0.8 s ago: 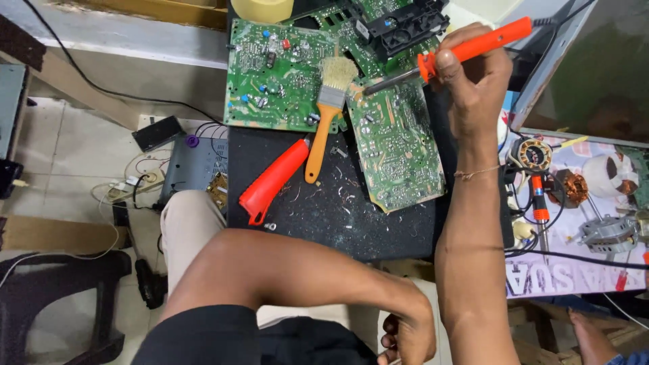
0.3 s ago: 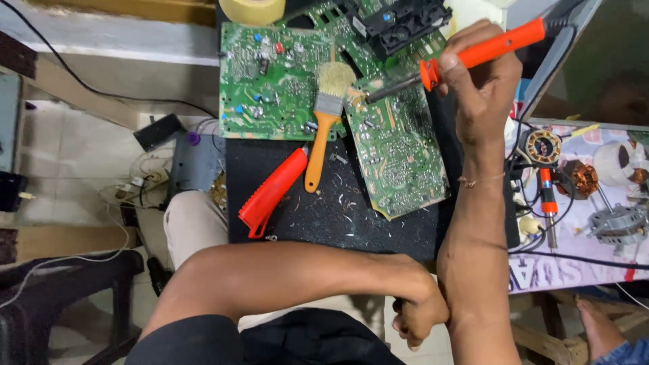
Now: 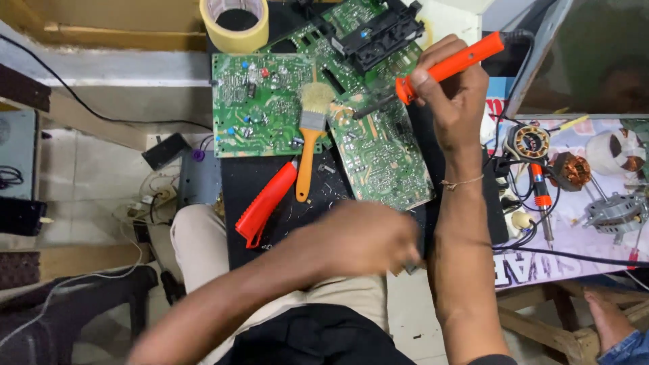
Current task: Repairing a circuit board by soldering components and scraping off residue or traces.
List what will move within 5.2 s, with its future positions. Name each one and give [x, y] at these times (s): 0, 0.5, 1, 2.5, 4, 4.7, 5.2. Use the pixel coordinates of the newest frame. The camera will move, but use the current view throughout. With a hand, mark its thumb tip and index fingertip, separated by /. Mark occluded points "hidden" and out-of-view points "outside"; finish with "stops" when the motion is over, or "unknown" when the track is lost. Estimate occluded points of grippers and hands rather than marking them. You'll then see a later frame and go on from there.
orange-handled soldering iron: [434, 74] [441, 70] [449, 70] [436, 70] [432, 72] stops
red utility knife: [268, 201] [265, 192] [274, 193] [333, 136] [325, 137] [322, 137] [330, 139]
left hand: [403, 259]/[391, 260] [287, 191]/[269, 166] [280, 208]/[268, 184] [350, 130]/[331, 128] stops
right hand: [418, 70]/[419, 72] [431, 59]/[434, 66] [434, 63]/[437, 65] [423, 64]/[421, 68] [422, 66]/[418, 69] stops

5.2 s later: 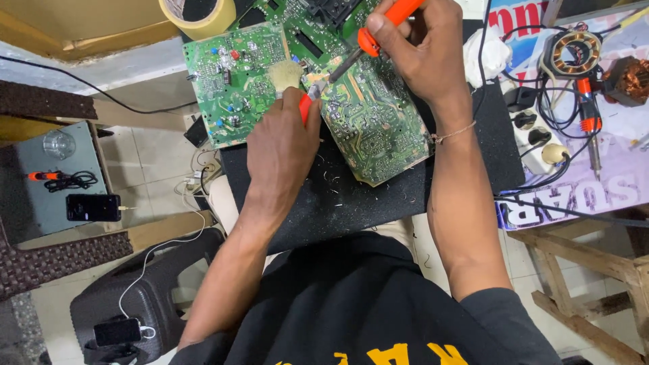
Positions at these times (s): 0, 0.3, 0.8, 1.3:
right hand: [374, 18]/[376, 23] [370, 18]/[374, 25] [371, 21]/[373, 22] [387, 18]/[393, 14]

